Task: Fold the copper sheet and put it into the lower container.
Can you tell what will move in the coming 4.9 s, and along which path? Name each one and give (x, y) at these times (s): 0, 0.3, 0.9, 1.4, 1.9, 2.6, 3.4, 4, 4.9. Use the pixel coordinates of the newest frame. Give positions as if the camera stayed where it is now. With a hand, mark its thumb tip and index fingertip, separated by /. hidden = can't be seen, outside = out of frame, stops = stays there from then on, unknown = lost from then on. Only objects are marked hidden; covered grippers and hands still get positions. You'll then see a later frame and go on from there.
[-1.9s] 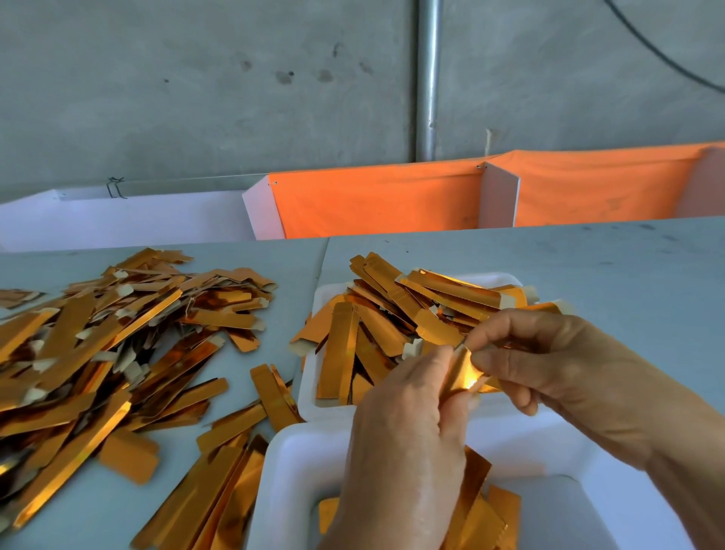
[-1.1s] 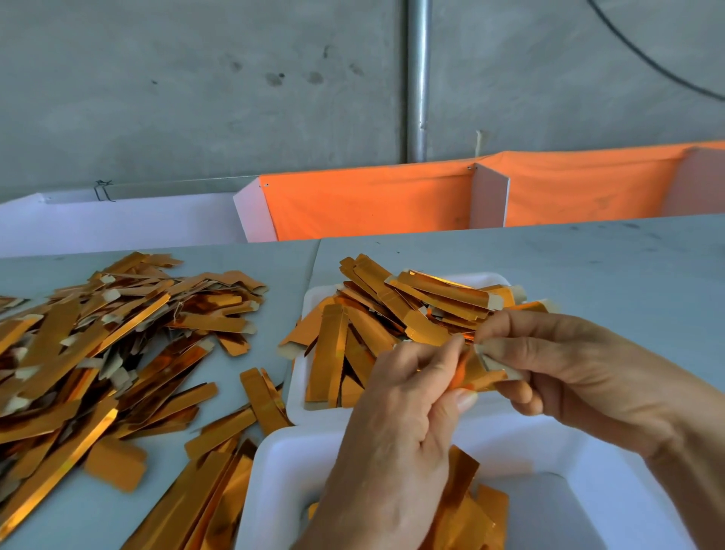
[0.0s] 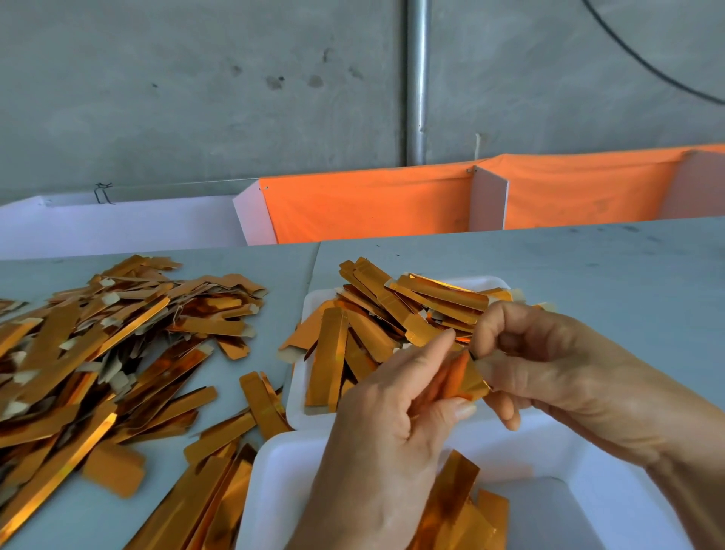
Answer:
copper foil sheet: (455, 380) (449, 381) (451, 381) (451, 384) (447, 388) (456, 385) (469, 393) (453, 390) (475, 391)
left hand: (474, 395)/(488, 326) (478, 400)/(457, 362) (483, 405)/(463, 363) (482, 410)/(468, 371) (471, 405)/(465, 360) (458, 397)/(469, 356) (465, 405)/(484, 384) (490, 406)/(501, 377) (488, 400)/(481, 394)
right hand: (475, 377)/(487, 368) (495, 342)/(471, 354) (512, 381)/(479, 350) (487, 379)/(488, 367) (475, 380)/(479, 371) (471, 364)/(466, 357) (482, 386)/(477, 368) (515, 371)/(473, 356) (498, 378)/(482, 367)

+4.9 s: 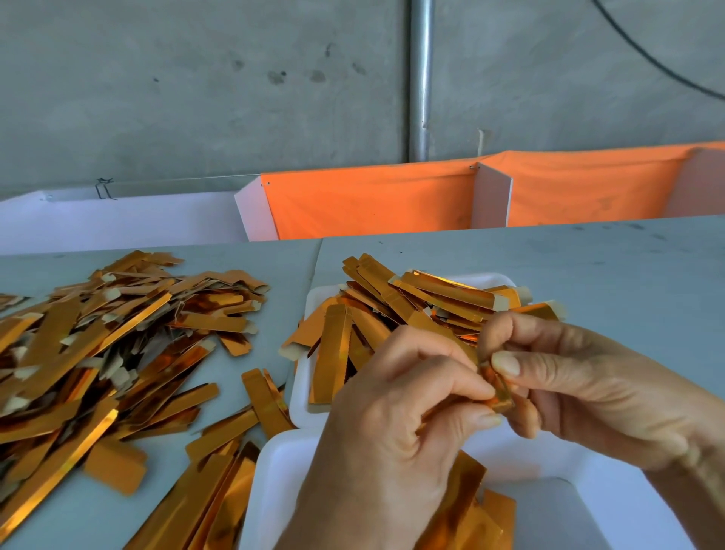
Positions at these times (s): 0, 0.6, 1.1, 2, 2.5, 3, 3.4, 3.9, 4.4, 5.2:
copper foil sheet: (487, 391) (491, 387) (485, 385) (496, 390) (499, 389) (501, 396) (498, 394) (468, 405) (457, 402) (448, 392)
left hand: (501, 400)/(493, 394) (503, 398)/(491, 395) (494, 400)/(480, 403) (506, 403)/(498, 406) unknown
right hand: (512, 378)/(493, 367) (511, 374)/(482, 359) (499, 395)/(477, 377) (538, 390)/(482, 374) (524, 376)/(481, 370) (508, 381)/(493, 373) (499, 385)/(485, 377) (523, 372)/(492, 366) (532, 377)/(490, 352) (515, 389)/(489, 362)

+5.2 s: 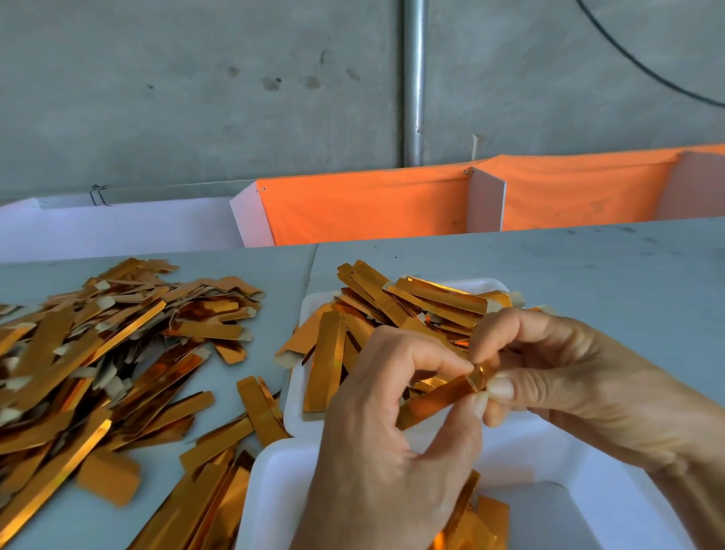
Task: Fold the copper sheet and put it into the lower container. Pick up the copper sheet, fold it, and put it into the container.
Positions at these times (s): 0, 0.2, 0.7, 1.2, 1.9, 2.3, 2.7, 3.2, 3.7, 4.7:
copper foil sheet: (438, 400) (436, 411) (411, 486) (411, 486) (411, 486) (411, 486) hidden hidden hidden hidden
copper foil sheet: hidden hidden (435, 373) (447, 356) (446, 400) (457, 383) (458, 367) (459, 366) (453, 369) (468, 376)
copper foil sheet with pale tab: hidden hidden (427, 384) (437, 352) (415, 369) (385, 377) (357, 386) stops
left hand: (492, 402)/(482, 374) (509, 408)/(482, 378) (370, 339)/(379, 344) (386, 358)/(393, 339) (446, 380)/(423, 312) (380, 345)/(359, 300) (478, 384)/(451, 298) (467, 389)/(451, 303) (467, 460)/(430, 375) (473, 390)/(456, 311)
right hand: (502, 398)/(478, 370) (500, 405)/(478, 378) (443, 370)/(436, 385) (439, 345)/(446, 346) (443, 347)/(443, 321) (487, 331)/(491, 322) (469, 338)/(474, 334) (480, 347)/(469, 348) (463, 348)/(461, 356) (471, 393)/(440, 396)

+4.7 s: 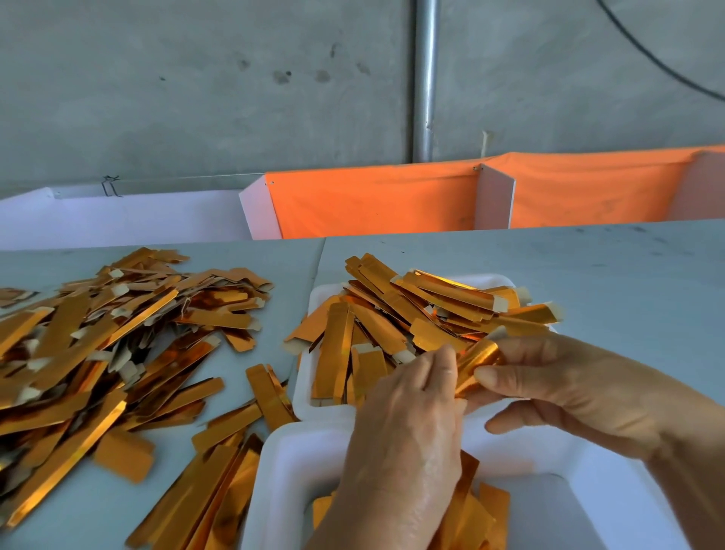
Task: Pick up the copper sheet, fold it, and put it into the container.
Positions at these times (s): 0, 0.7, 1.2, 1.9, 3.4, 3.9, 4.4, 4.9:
copper foil sheet: (473, 365) (469, 373) (462, 376) (468, 384) (450, 378) (452, 386) stops
left hand: (478, 379)/(464, 302) (480, 367)/(467, 312) (456, 362)/(465, 356) (522, 404)/(476, 347) (486, 397)/(475, 350) (489, 407)/(490, 369) (483, 409)/(483, 367) (482, 412)/(480, 364)
right hand: (476, 380)/(446, 383) (477, 354)/(463, 369) (480, 357)/(469, 327) (459, 353)/(458, 355) (506, 347)/(472, 343) (490, 383)/(473, 369) stops

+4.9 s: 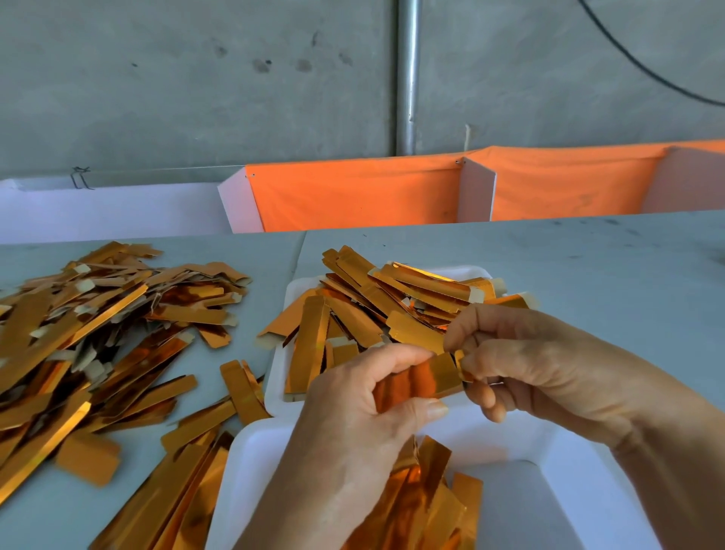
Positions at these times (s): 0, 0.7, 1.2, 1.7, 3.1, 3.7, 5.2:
copper foil sheet: (419, 381) (416, 383) (413, 384) (417, 386) (421, 387) (421, 389) (452, 380)
left hand: (450, 403)/(449, 354) (446, 400)/(438, 343) (440, 397)/(433, 338) (443, 403)/(441, 342) (458, 412)/(459, 350) (435, 442)/(435, 376) (477, 419)/(501, 365)
right hand: (463, 375)/(444, 363) (457, 380)/(437, 368) (452, 392)/(439, 365) (452, 390)/(453, 376) (454, 373)/(437, 356) (445, 392)/(428, 374) (467, 333)/(404, 349)

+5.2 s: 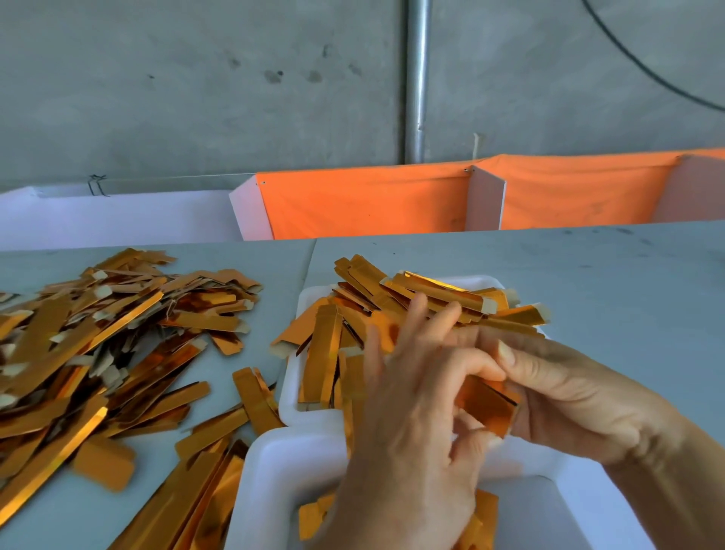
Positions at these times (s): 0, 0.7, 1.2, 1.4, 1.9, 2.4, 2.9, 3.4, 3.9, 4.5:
copper foil sheet: (470, 394) (412, 345) (448, 382) (443, 379) (437, 389) (432, 385) (433, 388) stops
left hand: (495, 434)/(520, 379) (418, 362)/(438, 334) (499, 405)/(454, 314) (495, 415)/(469, 349) (492, 416)/(468, 365) (463, 403)/(472, 367) (464, 405)/(472, 364) (466, 408)/(477, 374) (462, 408)/(476, 379) (460, 407)/(460, 364)
right hand: (486, 347)/(420, 361) (441, 343)/(426, 332) (477, 348)/(461, 341) (482, 347)/(465, 343) (470, 383)/(463, 374) (473, 383)/(470, 369) (486, 401)/(461, 380) (448, 391)/(463, 385) (459, 385)/(450, 376) (467, 397)/(462, 381)

